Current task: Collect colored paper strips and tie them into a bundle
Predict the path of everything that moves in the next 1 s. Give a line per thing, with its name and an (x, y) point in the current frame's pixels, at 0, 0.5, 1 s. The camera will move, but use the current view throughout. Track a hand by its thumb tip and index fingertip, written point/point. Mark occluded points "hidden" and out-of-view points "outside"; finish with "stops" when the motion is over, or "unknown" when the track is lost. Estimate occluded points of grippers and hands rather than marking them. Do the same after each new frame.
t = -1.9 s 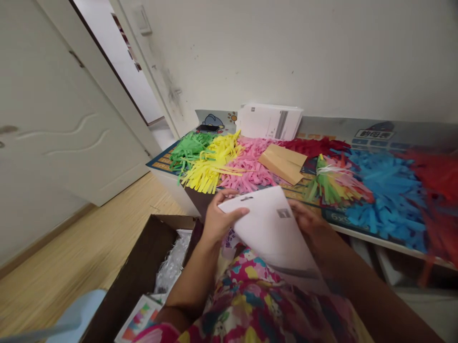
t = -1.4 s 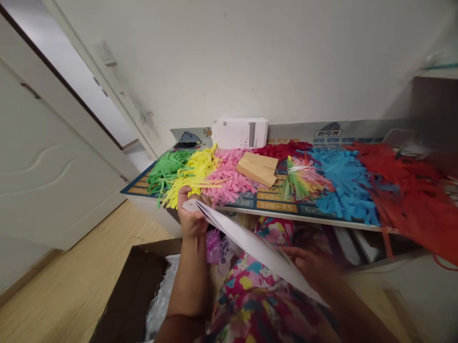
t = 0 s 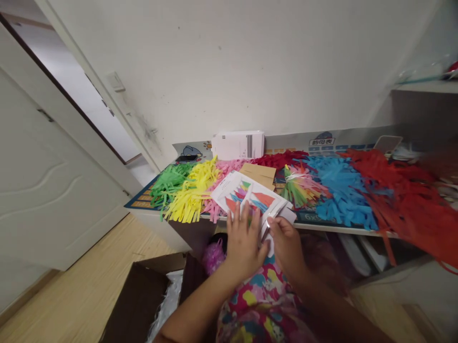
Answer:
multicolored bundle of paper strips: (303, 185) (294, 179) (314, 178)
left hand: (262, 237)/(261, 212) (253, 224)/(260, 205) (261, 219)/(267, 202)

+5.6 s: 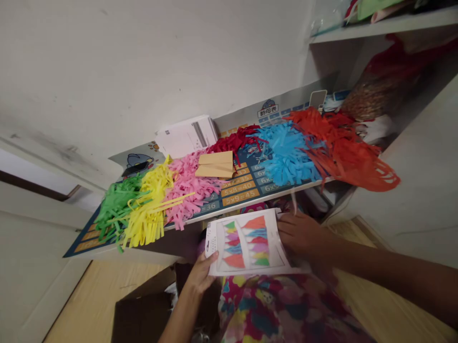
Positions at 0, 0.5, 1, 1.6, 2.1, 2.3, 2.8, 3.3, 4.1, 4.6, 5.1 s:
white printed packaging bag: (247, 244) (236, 233) (240, 241) (267, 231) (275, 245) (278, 243) (280, 245) (282, 246) (277, 241) (276, 235) (279, 234)
multicolored bundle of paper strips: hidden hidden hidden (282, 202) (277, 212) (275, 216) (277, 233) (291, 232) (297, 225) (281, 214) hidden
left hand: (221, 254)/(224, 241) (217, 258)/(219, 240) (233, 255)/(236, 240) (251, 259)/(251, 260) (279, 218)/(278, 219) (261, 216)/(260, 224) (268, 249)/(271, 201) (260, 227)/(263, 220) (257, 228)/(257, 224) (257, 215)/(257, 217) (257, 212)/(254, 205)
right hand: (278, 236)/(272, 233) (277, 221)/(281, 237) (281, 232)/(275, 241) (281, 226)/(284, 212) (276, 240)/(280, 227) (281, 240)/(283, 227) (290, 249)/(283, 228) (291, 245)/(296, 213) (299, 228)/(297, 224) (289, 214)/(290, 213) (287, 208)/(288, 207)

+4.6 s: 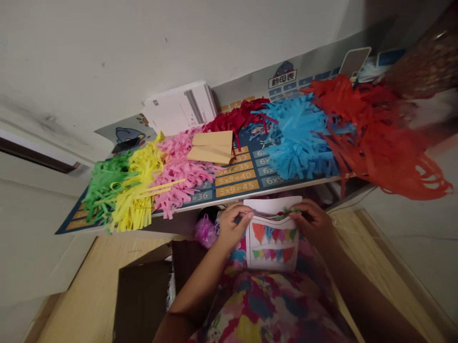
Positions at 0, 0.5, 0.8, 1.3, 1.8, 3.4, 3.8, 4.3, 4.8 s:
white printed packaging bag: (272, 236) (275, 235) (274, 234) (275, 235) (275, 239) (263, 249) (268, 249) (282, 243) (290, 244)
left hand: (252, 212)/(253, 213) (253, 208)/(250, 199) (257, 206)/(259, 205) (260, 206)/(259, 205) (264, 215)/(266, 209) (263, 232)/(256, 217) (264, 228)/(264, 218) (282, 227)/(273, 210) (291, 228)/(292, 207)
right hand: (290, 213)/(291, 212) (289, 207)/(290, 204) (288, 206)/(291, 206) (283, 204)/(281, 205) (289, 205)/(279, 208) (268, 223)/(261, 221) (278, 227)/(270, 224) (296, 230)/(291, 210) unknown

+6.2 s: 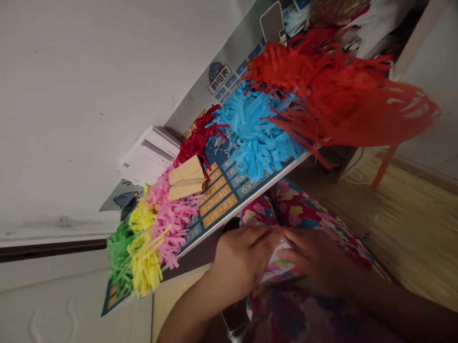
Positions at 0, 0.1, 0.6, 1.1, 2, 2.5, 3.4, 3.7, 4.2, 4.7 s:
white printed packaging bag: (278, 259) (279, 261) (284, 250) (281, 251) (248, 282) (242, 277) (229, 222) (233, 214) (226, 222) (217, 280)
left hand: (276, 248)/(286, 232) (277, 253)/(285, 234) (274, 262)/(280, 245) (266, 272)/(274, 248) (231, 275)/(237, 262) (229, 267)/(231, 254) (193, 184)/(201, 183) (199, 183)/(205, 187) (193, 185)/(201, 188) (204, 264)/(208, 251)
right hand: (279, 250)/(274, 241) (280, 252)/(275, 242) (281, 260)/(270, 240) (288, 254)/(274, 233) (269, 247)/(266, 245) (259, 242)/(253, 230) (218, 234)/(198, 206) (222, 235)/(207, 206) (212, 234)/(197, 208) (221, 243)/(221, 239)

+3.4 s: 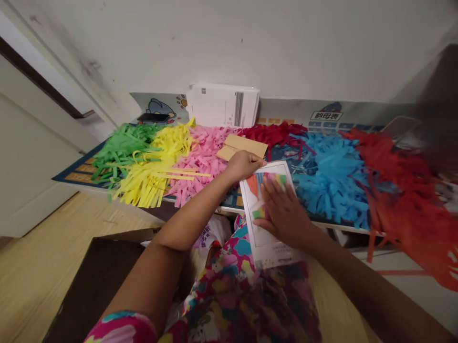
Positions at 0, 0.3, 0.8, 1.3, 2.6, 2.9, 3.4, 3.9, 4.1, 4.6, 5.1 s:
white printed packaging bag: (270, 215) (273, 212) (271, 214) (257, 253) (254, 265) (279, 306) (280, 286) (276, 278) (270, 273) (267, 271) (262, 260)
folded brown cardboard piece: (243, 147) (243, 147) (243, 147) (243, 147) (266, 144) (305, 256) (295, 259) (281, 249) (275, 245) (272, 242) (280, 222)
left hand: (264, 161)/(263, 165) (263, 164)/(259, 170) (262, 162)/(259, 168) (262, 233)/(266, 225) (244, 262)/(253, 249) (256, 297)/(269, 282) (276, 281)/(280, 262) (268, 272)/(274, 255) (263, 268)/(269, 253) (261, 261)/(267, 248) (258, 244)/(262, 233)
right hand: (256, 216)/(262, 182) (252, 218)/(257, 186) (266, 214)/(265, 183) (279, 229)/(277, 225) (289, 136)/(289, 137) (336, 235)/(330, 231) (302, 239)/(294, 235) unknown

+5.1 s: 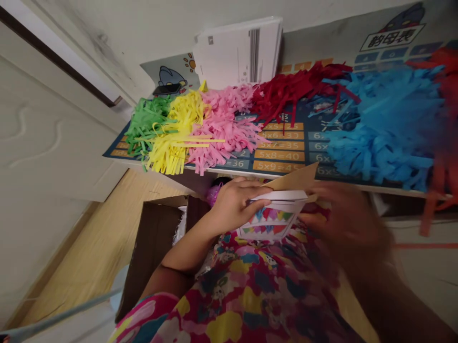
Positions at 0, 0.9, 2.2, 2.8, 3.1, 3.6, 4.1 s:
white printed packaging bag: (273, 216) (275, 222) (280, 211) (277, 211) (276, 216) (274, 225) (260, 239)
folded brown cardboard piece: (295, 181) (316, 194) (317, 192) (309, 193) (312, 195) (302, 201) (280, 223)
left hand: (270, 202)/(275, 193) (260, 212)/(270, 205) (265, 221)/(278, 212) (261, 224)/(276, 214) (261, 225)/(276, 216) (258, 229)/(271, 217) (251, 232)/(258, 216)
right hand: (290, 213)/(287, 194) (297, 222)/(327, 191) (277, 211)/(286, 212) (276, 214)/(284, 211) (274, 217)/(283, 215) (283, 216)/(291, 204) (269, 226)/(274, 219)

